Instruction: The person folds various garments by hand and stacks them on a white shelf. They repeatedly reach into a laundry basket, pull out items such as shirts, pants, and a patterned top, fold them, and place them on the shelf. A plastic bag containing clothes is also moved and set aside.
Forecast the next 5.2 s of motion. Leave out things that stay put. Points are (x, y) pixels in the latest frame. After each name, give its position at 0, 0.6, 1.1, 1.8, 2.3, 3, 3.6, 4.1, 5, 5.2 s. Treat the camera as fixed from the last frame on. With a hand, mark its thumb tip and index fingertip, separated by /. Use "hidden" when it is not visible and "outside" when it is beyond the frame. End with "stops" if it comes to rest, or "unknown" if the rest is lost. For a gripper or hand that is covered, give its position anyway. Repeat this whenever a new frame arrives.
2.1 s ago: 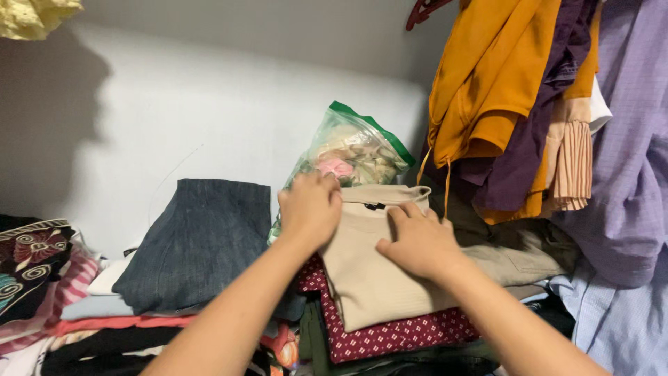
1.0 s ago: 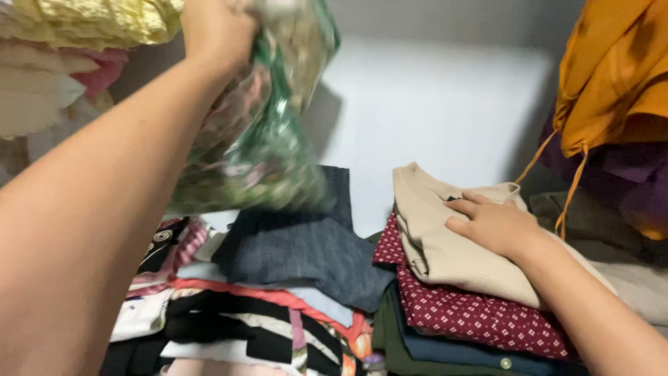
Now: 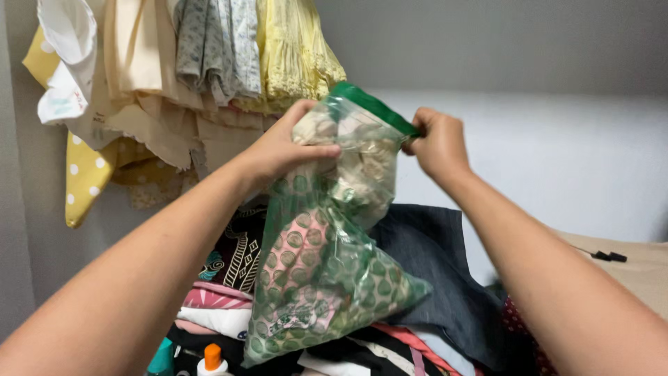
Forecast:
green zip plastic bag of clothes: (324, 235) (380, 214) (369, 218) (339, 201) (357, 237) stops
left hand: (337, 154)/(329, 118) (334, 69)/(320, 45) (362, 106)/(363, 105) (340, 193)/(353, 174) (663, 360)/(652, 281) unknown
right hand: (409, 138)/(413, 137) (516, 60)/(511, 61) (458, 210)/(455, 180) (384, 262)/(385, 228) outside/(650, 285) unknown

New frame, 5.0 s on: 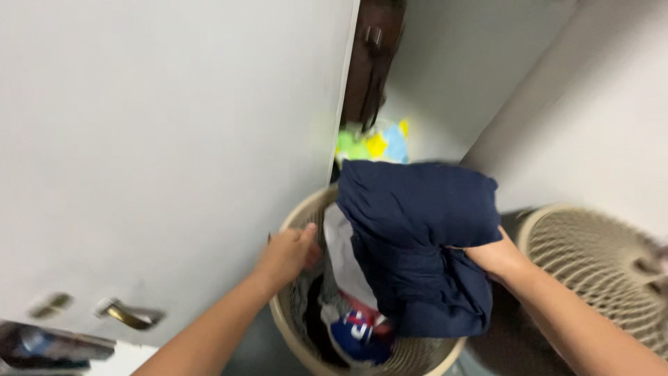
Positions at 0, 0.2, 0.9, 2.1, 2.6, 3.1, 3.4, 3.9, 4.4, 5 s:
navy T-shirt: (423, 240) (524, 161) hidden hidden hidden hidden hidden hidden hidden hidden
black-and-white patterned top: (397, 156) (450, 32) hidden hidden outside outside outside (111, 165) outside hidden
plain white shirt: (344, 256) hidden hidden hidden outside outside outside outside hidden hidden
left hand: (316, 222)/(319, 249) (326, 156)/(364, 238) unknown
right hand: (444, 239)/(444, 214) (533, 172)/(533, 104) unknown

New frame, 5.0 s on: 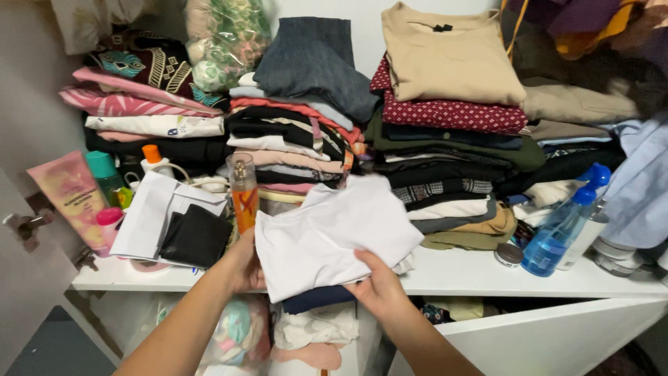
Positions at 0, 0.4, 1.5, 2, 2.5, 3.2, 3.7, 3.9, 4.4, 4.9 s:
navy T-shirt: (316, 299) (316, 299) (316, 299) (316, 299) (338, 292) outside (459, 62) (451, 64) (419, 78) (440, 4)
black-and-white patterned top: (380, 283) (334, 223) hidden (321, 312) (328, 286) (387, 159) (424, 77) (430, 65) (389, 85) (406, 14)
plain white shirt: (334, 238) (352, 168) (351, 199) (339, 246) (332, 242) outside (428, 52) (431, 53) (448, 53) (436, 6)
left hand: (265, 221)/(291, 245) (278, 170)/(305, 185) (343, 201)/(353, 189) (335, 292)/(344, 262) (301, 235)/(317, 247) outside (424, 12)/(395, 13) (425, 27)/(395, 38) (409, 29)/(380, 40) (405, 81)/(383, 90)
right hand: (360, 245)/(351, 237) (384, 144)/(360, 141) (372, 189)/(338, 187) (407, 204)/(388, 232) (359, 248)/(357, 243) outside (454, 21)/(468, 3) (459, 26)/(461, 29) (435, 128)/(433, 45) (465, 87)/(449, 8)

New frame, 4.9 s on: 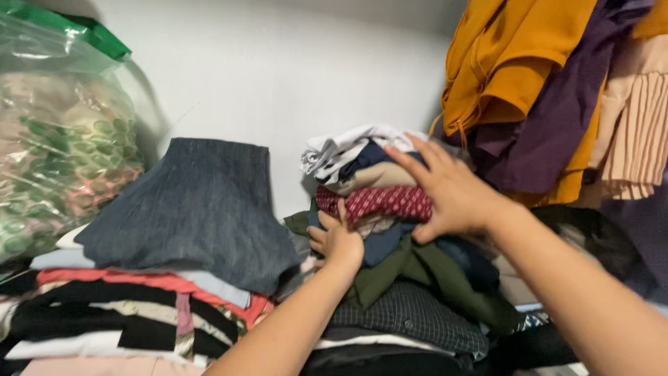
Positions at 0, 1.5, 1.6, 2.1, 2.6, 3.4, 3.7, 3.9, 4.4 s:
navy T-shirt: (367, 159) (461, 253) stops
plain white shirt: (365, 141) (507, 364) stops
left hand: (340, 204)/(315, 211) (367, 316)/(364, 243) outside/(438, 331) outside outside outside outside outside outside
right hand: (416, 237)/(382, 141) outside outside unknown

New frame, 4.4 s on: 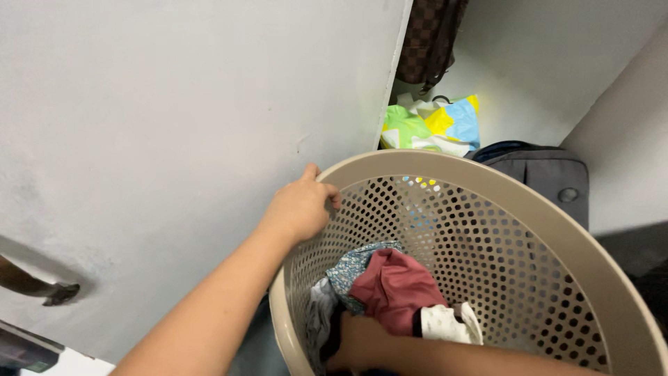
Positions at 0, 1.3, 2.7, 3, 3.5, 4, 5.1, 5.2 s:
light grey pants: (320, 308) (343, 312) hidden hidden hidden hidden hidden hidden
right hand: (335, 372)/(351, 320) (369, 333)/(374, 312) unknown

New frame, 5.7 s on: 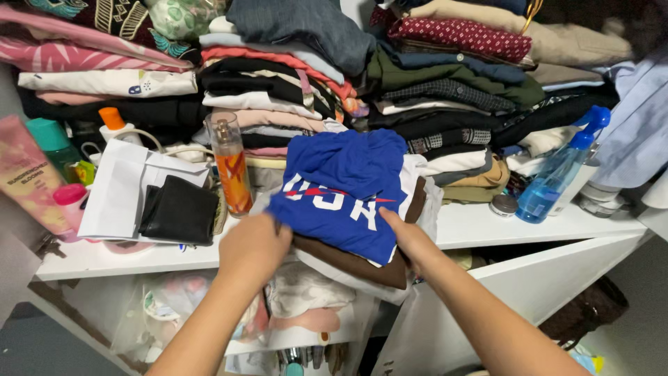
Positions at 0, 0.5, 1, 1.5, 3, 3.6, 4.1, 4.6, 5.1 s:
blue USA shirt stacked with white and brown tops: (342, 198) (354, 188) (352, 195) (351, 197) outside outside outside stops
light grey pants: (350, 280) (350, 280) (350, 280) (350, 280) (350, 280) (350, 280) (350, 280) (400, 207) hidden
left hand: (290, 229)/(281, 232) (336, 173)/(344, 148) (329, 262)/(366, 210) (324, 273)/(363, 212) outside outside (321, 84)/(310, 91) (335, 211)/(325, 209) (527, 25)/(534, 38)
right hand: (382, 208)/(377, 226) (414, 220)/(403, 257) (390, 224)/(376, 229) (388, 230)/(375, 243) outside outside outside (492, 209)/(486, 181) (551, 145)/(495, 171)

